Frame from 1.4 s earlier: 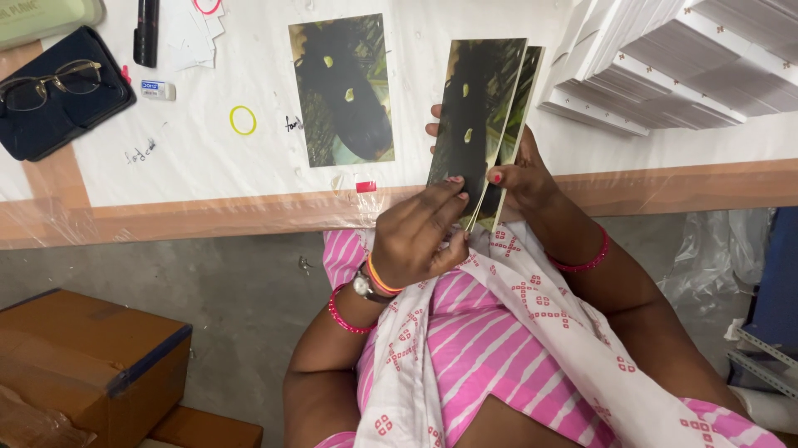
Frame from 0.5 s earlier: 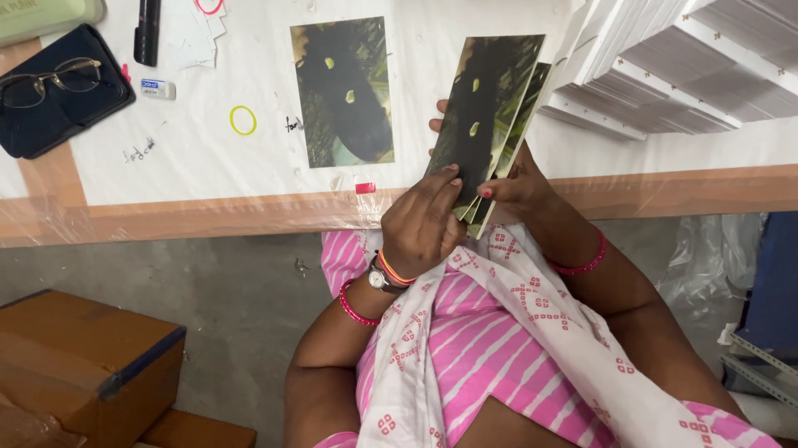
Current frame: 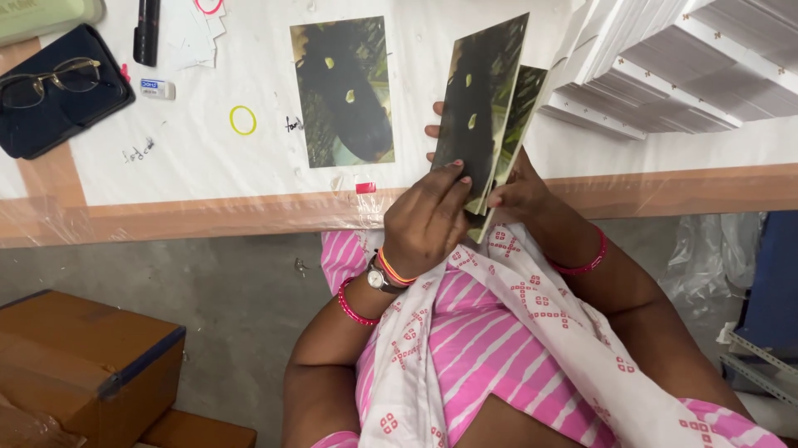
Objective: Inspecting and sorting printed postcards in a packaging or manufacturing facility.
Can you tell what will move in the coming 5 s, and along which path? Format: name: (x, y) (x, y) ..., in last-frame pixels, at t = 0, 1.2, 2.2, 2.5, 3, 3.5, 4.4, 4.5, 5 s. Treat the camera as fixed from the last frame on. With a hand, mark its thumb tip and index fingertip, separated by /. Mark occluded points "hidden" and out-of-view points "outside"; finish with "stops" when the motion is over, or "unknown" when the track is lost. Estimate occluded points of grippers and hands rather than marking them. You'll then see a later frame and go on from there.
stack of black panther postcards: (491, 134) (484, 152) (472, 141) hidden hidden hidden (478, 142) stops
black panther postcard: hidden hidden hidden (354, 109) (362, 106) (335, 87) stops
black panther postcard: hidden hidden hidden hidden hidden (475, 111) (381, 121) (377, 119) (362, 118)
black panther postcard: hidden (421, 124) (382, 127) (493, 132) (476, 137) (479, 144) (484, 154) stops
left hand: (456, 199)/(463, 173) (402, 179)/(404, 149) (362, 184)/(359, 168) (399, 203)/(407, 168) (356, 143)/(331, 53) (375, 161)/(384, 136) (349, 152)/(353, 174) (345, 153)/(350, 173) (331, 155)/(339, 169)
right hand: (480, 197)/(457, 98) (492, 171)/(471, 130) (473, 189)/(510, 108) (504, 150)/(493, 137) (503, 147)/(494, 118) (511, 144)/(497, 117) (530, 157)/(530, 153) (558, 158)/(558, 161) (594, 119)/(599, 142)

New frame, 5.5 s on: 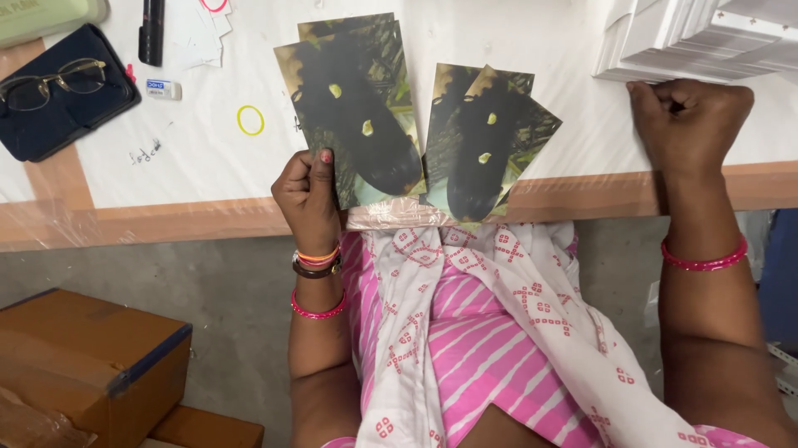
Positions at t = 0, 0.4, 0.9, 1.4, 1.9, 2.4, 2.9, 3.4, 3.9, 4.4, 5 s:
black panther postcard: (354, 116) (432, 127) (433, 133) (375, 117) (339, 103) (333, 96) (333, 96) (333, 96) (333, 96) hidden hidden
black panther postcard: (486, 149) (486, 149) (486, 149) (486, 149) (480, 152) (479, 154) (455, 145) (456, 144) (406, 149) (340, 102) (340, 102)
tall stack of white folded packaging: (701, 35) (687, 49) stops
left hand: (325, 153)/(331, 167) (384, 170)/(392, 165) (380, 166)/(385, 152) (333, 169)/(329, 134) (310, 149)/(290, 122) (425, 177)/(413, 149) (482, 226)/(406, 131) (458, 211)/(402, 126) (357, 175)/(345, 173) (418, 170)/(397, 151) (478, 215)/(416, 137)
right hand: (640, 87)/(649, 96) (486, 166)/(478, 143) (486, 150)/(475, 152) (496, 148)/(499, 132) (483, 201)/(522, 100) (541, 136)/(545, 96) (490, 200)/(483, 183) (490, 189)/(486, 172) (507, 161)/(513, 156) (498, 181)/(528, 119) (516, 176)/(518, 134)

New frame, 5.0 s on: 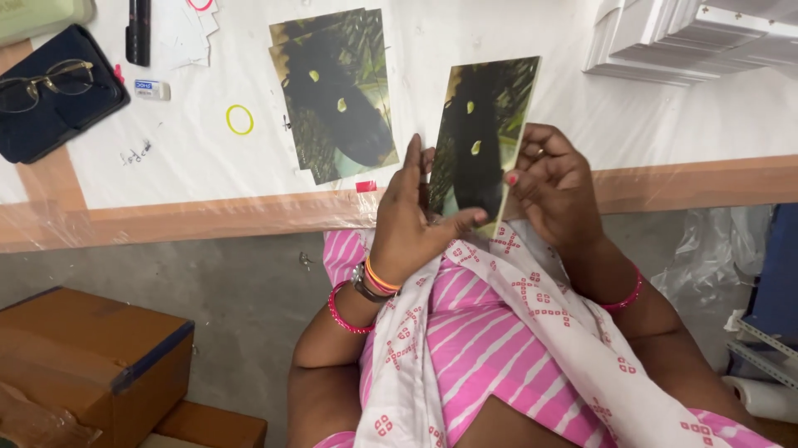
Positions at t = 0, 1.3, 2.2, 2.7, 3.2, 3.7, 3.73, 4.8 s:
stack of black panther postcards: (481, 143) (471, 145) (473, 147) (470, 146) (504, 142) (520, 145) (521, 147) (498, 124)
black panther postcard: hidden hidden hidden hidden (410, 128) (478, 132) (476, 135) (418, 190)
left hand: (476, 211)/(412, 133) (472, 214)/(442, 142) (467, 214)/(443, 151) (455, 212)/(448, 158) (374, 184)/(386, 158) (448, 191)/(423, 147) (438, 185)/(411, 142) (363, 188)/(365, 197)
right hand: (514, 172)/(516, 128) (487, 175)/(486, 132) (478, 175)/(492, 136) (473, 193)/(484, 143) (526, 160)/(543, 101) (542, 143)/(533, 168) (543, 141)/(532, 168) (535, 137)/(551, 110)

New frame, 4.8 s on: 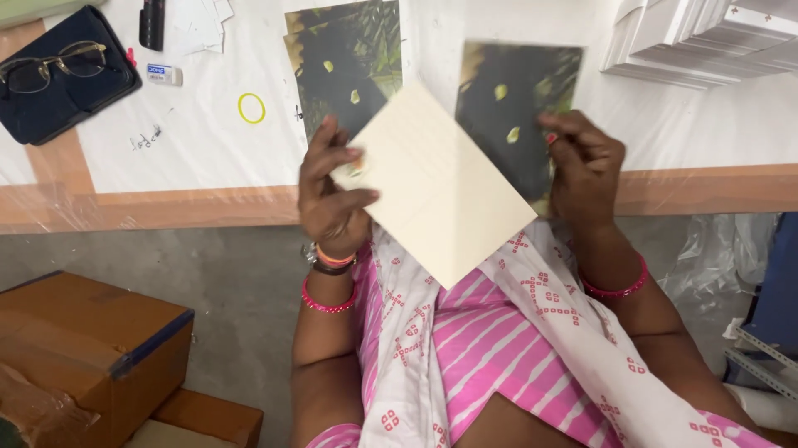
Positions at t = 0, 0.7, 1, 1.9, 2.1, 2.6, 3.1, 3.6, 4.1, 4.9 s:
stack of black panther postcards: (514, 122) (533, 126) (540, 115) (484, 127) (490, 134) (493, 149) (492, 150) (514, 151) (569, 143) (554, 173)
black panther postcard: (433, 184) (480, 165) (491, 149) (341, 88) stops
black panther postcard: hidden hidden hidden hidden hidden hidden hidden (438, 145) (426, 138) (480, 149)
left hand: (376, 180)/(377, 190) (414, 153)/(409, 114) (415, 180)/(430, 156) (496, 213)/(417, 120) (499, 226)/(427, 120) (498, 255)/(447, 133) (494, 250)/(456, 139) (422, 213)/(436, 162) (407, 182)/(416, 160) (440, 195)/(430, 171)
right hand: (550, 136)/(568, 110) (520, 154)/(530, 145) (537, 135)/(545, 126) (505, 160)/(522, 134) (501, 173)/(505, 124) (508, 189)/(484, 128) (501, 201)/(479, 122) (533, 193)/(502, 136) (625, 171)/(528, 116) (606, 185)/(497, 133)

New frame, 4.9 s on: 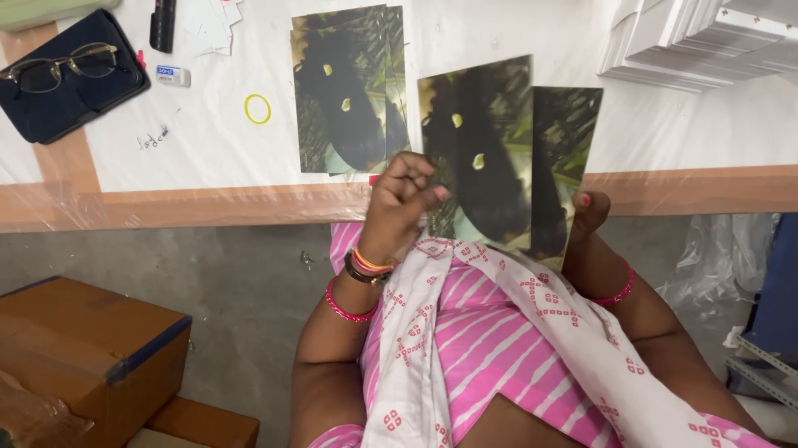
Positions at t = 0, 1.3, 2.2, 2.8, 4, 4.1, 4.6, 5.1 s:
stack of black panther postcards: (549, 174) (505, 149) (575, 155) (558, 175) (512, 166) (509, 166) (475, 188) (466, 201)
black panther postcard: (476, 152) (322, 74) stops
black panther postcard: hidden (443, 149) (428, 142) (475, 164) (360, 120) stops
left hand: (437, 196)/(427, 173) (435, 223)/(431, 158) (391, 179)/(404, 163) (463, 207)/(428, 145) (524, 251)/(500, 173) (520, 247)/(502, 175) (513, 253)/(488, 168) (458, 217)/(405, 144)
right hand: (599, 186)/(493, 136) (519, 191)/(489, 133) (629, 186)/(529, 122) (576, 187)/(501, 155) (574, 147)/(483, 130) (579, 141)/(475, 128) (527, 151)/(457, 147) (505, 153)/(432, 162)

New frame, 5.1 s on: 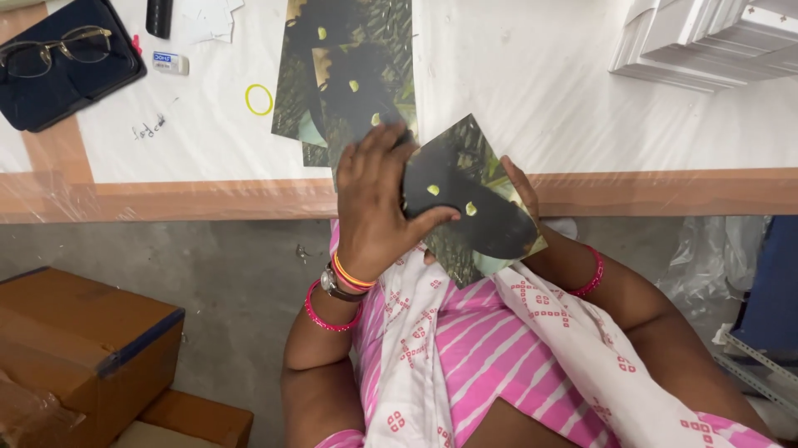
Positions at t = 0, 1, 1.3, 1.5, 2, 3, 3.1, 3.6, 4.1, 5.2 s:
stack of black panther postcards: (468, 199) (458, 217) (447, 222) (448, 210) (458, 224) (465, 213) (465, 216) (458, 222) (462, 218) (457, 207)
left hand: (460, 215)/(407, 140) (457, 183)/(402, 182) (407, 162)/(383, 194) (393, 165)/(390, 172) (429, 209)/(424, 176) (436, 203)/(433, 181) (439, 203)/(435, 181) (435, 203)/(434, 180) (438, 202)/(435, 182) (420, 178)/(427, 161)
right hand: (507, 151)/(433, 159) (489, 174)/(460, 181) (484, 204)/(464, 197) (464, 202)/(455, 195) (462, 200)/(462, 163) (486, 168)/(497, 181) (487, 167)/(487, 176) (480, 176)/(481, 183) (471, 191)/(479, 184) (469, 188)/(466, 174)

